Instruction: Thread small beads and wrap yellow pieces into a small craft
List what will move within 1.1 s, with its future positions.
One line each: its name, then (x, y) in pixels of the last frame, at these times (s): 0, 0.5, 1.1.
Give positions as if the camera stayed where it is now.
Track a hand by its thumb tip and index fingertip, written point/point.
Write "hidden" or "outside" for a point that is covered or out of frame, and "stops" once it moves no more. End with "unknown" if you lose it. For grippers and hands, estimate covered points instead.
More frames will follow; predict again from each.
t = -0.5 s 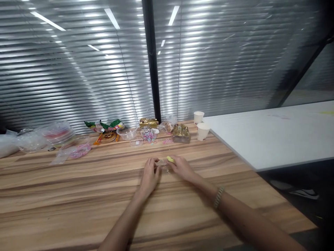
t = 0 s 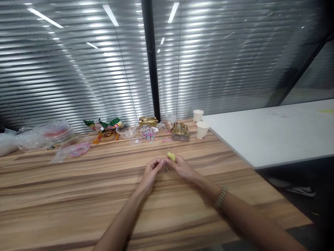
small yellow craft piece: (171, 156) (167, 155) (163, 164)
left hand: (164, 162)/(166, 165) (158, 159)/(160, 155) (165, 166)/(164, 158)
right hand: (166, 160)/(167, 163) (168, 159)/(164, 163) (166, 165)/(163, 169)

